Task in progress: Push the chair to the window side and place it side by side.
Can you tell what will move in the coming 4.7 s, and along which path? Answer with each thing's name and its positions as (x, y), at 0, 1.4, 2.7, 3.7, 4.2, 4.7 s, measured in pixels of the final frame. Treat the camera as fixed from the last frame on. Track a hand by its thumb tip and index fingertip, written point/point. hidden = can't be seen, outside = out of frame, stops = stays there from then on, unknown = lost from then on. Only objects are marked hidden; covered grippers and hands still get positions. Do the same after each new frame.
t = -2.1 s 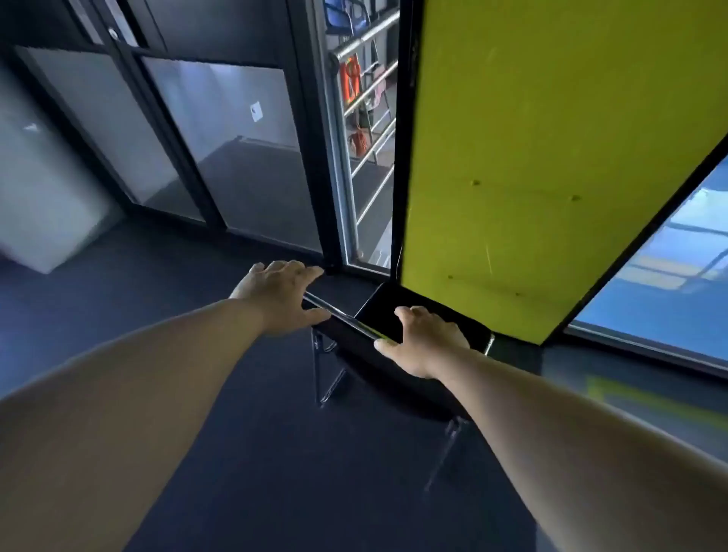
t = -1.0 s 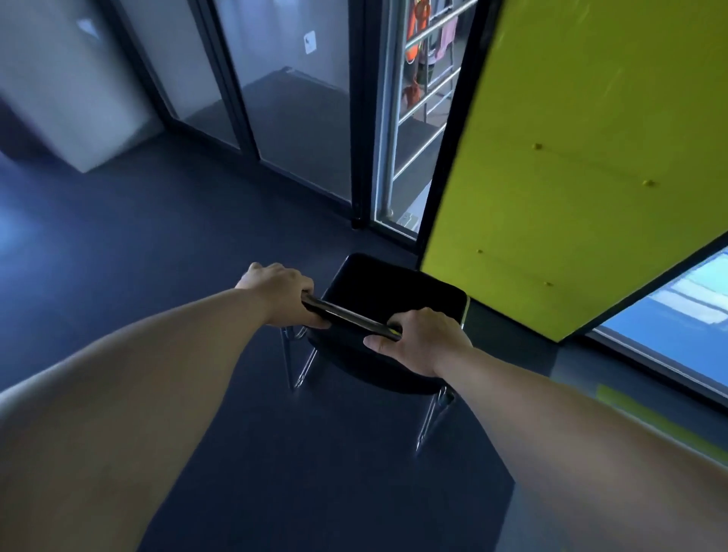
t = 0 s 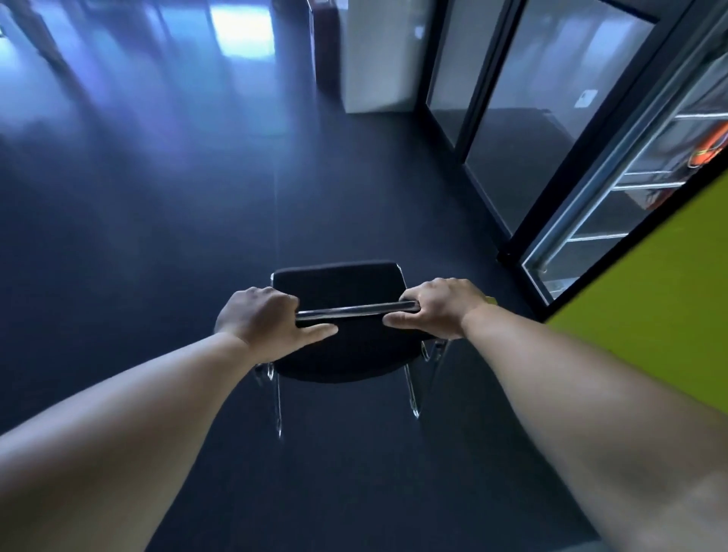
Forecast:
black folding chair with chrome frame: (344, 332) (306, 145) (212, 41) outside outside outside
left hand: (334, 329)/(283, 326) (286, 148)/(262, 160) (192, 43)/(175, 57) outside/(143, 9) outside outside
right hand: (383, 317)/(406, 313) (327, 145)/(349, 157) (222, 41)/(245, 58) outside/(204, 14) outside outside

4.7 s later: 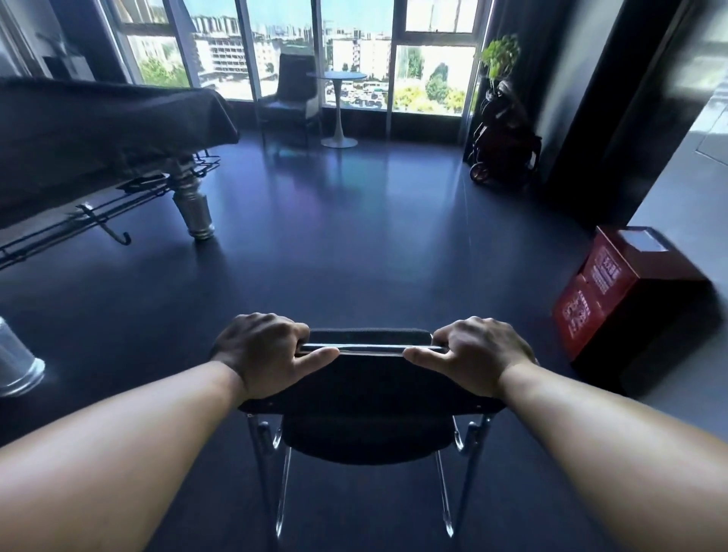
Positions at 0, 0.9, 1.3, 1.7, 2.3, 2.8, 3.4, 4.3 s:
black folding chair with chrome frame: (367, 406) (368, 208) (366, 181) (363, 161) (362, 136) (366, 121) (366, 110) (369, 99)
left hand: (331, 355)/(294, 347) (354, 181)/(332, 190) (355, 156)/(337, 167) (352, 138)/(336, 148) (353, 117)/(341, 125) (357, 104)/(347, 112) (362, 97)/(353, 103) (366, 86)/(357, 92)
right hand: (409, 357)/(445, 358) (390, 180)/(410, 197) (386, 157)/(403, 172) (380, 141)/(397, 154) (375, 118)/(390, 131) (376, 106)/(389, 116) (378, 97)/(389, 107) (379, 87)/(389, 96)

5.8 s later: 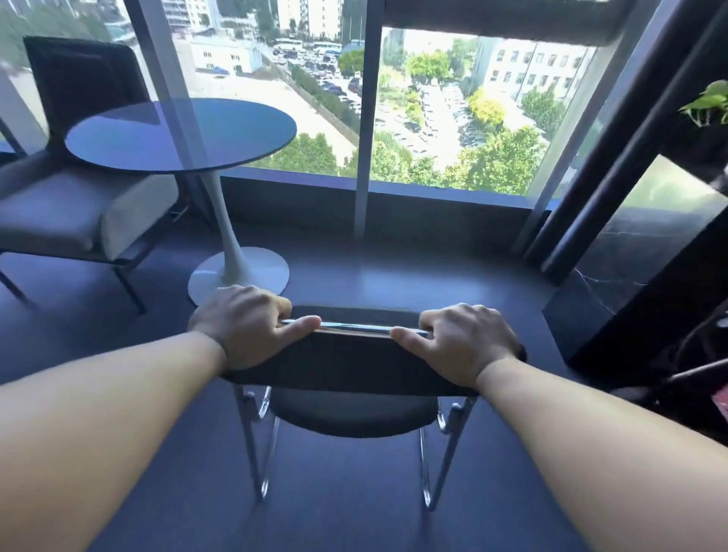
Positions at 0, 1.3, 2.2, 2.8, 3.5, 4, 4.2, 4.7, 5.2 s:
black folding chair with chrome frame: (355, 385) (364, 200) (370, 185) (393, 184) (389, 182) (381, 171) (380, 170) (391, 165) (380, 162)
left hand: (314, 322)/(271, 326) (345, 166)/(317, 187) (353, 161)/(328, 181) (402, 156)/(380, 186) (400, 153)/(392, 184) (418, 136)/(411, 165) (423, 133)/(413, 163) (381, 136)/(367, 128) (393, 134)/(399, 126)
right hand: (397, 334)/(438, 342) (389, 175)/(412, 187) (393, 167)/(412, 178) (417, 147)/(426, 156) (425, 144)/(432, 158) (400, 124)/(397, 131) (394, 120)/(391, 126) (413, 130)/(406, 133) (412, 142)/(404, 129)

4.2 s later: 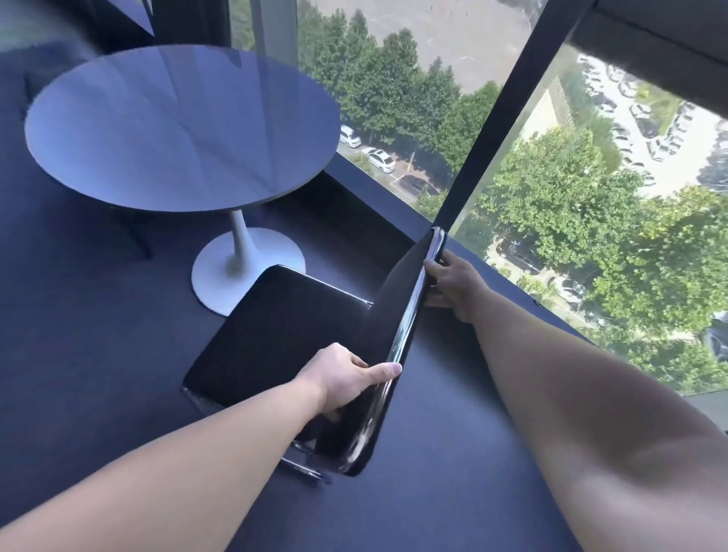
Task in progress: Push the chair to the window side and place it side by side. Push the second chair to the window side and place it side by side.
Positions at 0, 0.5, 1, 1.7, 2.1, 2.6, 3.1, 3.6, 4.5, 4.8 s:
black folding chair with chrome frame: (313, 359) (335, 362) (340, 332) (351, 290) (350, 262) (377, 249) (381, 247) (354, 227) hidden hidden
left hand: (402, 366)/(370, 387) (378, 286)/(378, 248) (408, 287)/(440, 269) (412, 222)/(416, 204) (394, 190)/(399, 168) (415, 184)/(407, 158) (419, 176)/(414, 149) (349, 170)/(350, 139) unknown
right hand: (425, 265)/(422, 264) (417, 326)/(424, 305) (386, 357)/(411, 306) (439, 304)/(467, 272) (448, 250)/(459, 231) (464, 232)/(476, 208) (468, 229)/(479, 205) (437, 201)/(438, 164) unknown

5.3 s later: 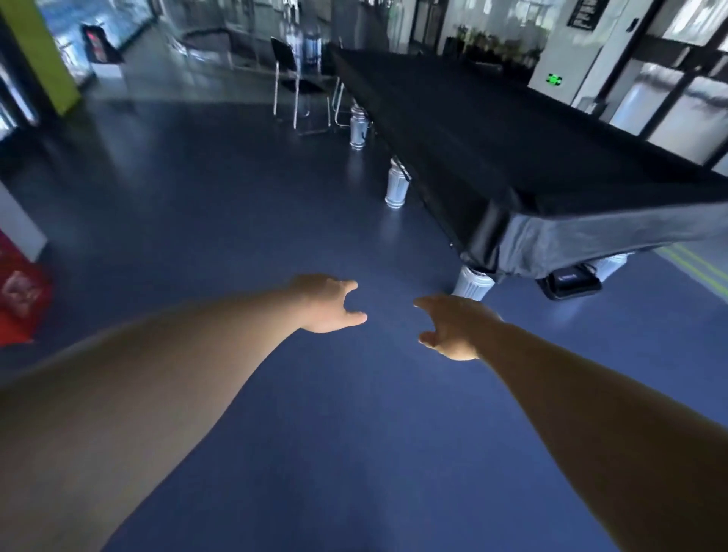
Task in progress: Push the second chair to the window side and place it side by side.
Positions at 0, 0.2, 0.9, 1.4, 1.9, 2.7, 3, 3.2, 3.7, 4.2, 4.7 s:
left hand: (368, 311)/(355, 278) (339, 247)/(329, 226) (277, 117)/(272, 113) (260, 68)/(256, 65) (252, 46)/(248, 45) (259, 31)/(258, 31) (261, 26)/(261, 27) (265, 27)/(266, 28) (279, 30)/(281, 31) (284, 44)/(285, 46) (281, 43)/(282, 47)
right hand: (417, 334)/(412, 298) (372, 267)/(369, 243) (300, 129)/(299, 124) (279, 76)/(278, 71) (272, 56)/(271, 52) (276, 41)/(277, 40) (277, 34)/(278, 32) (280, 34)/(282, 34) (289, 38)/(294, 37) (292, 50)/(294, 53) (290, 48)/(291, 53)

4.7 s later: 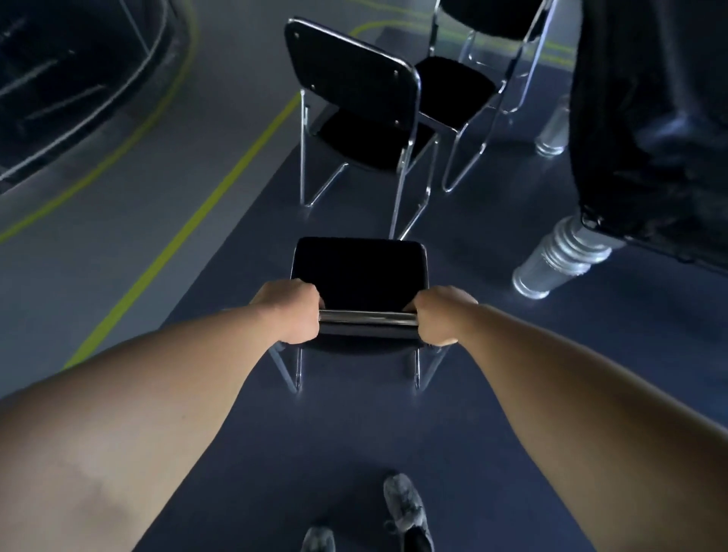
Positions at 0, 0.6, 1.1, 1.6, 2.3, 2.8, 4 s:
black folding chair with chrome frame: (359, 310) (354, 391) (343, 454) (317, 493) (280, 550) (314, 525) outside
left hand: (300, 320)/(311, 322) (257, 470)/(285, 464) outside outside/(180, 548) outside/(138, 527) (194, 545)/(247, 472) outside
right hand: (434, 322)/(413, 319) (424, 510)/(400, 490) outside outside outside outside outside

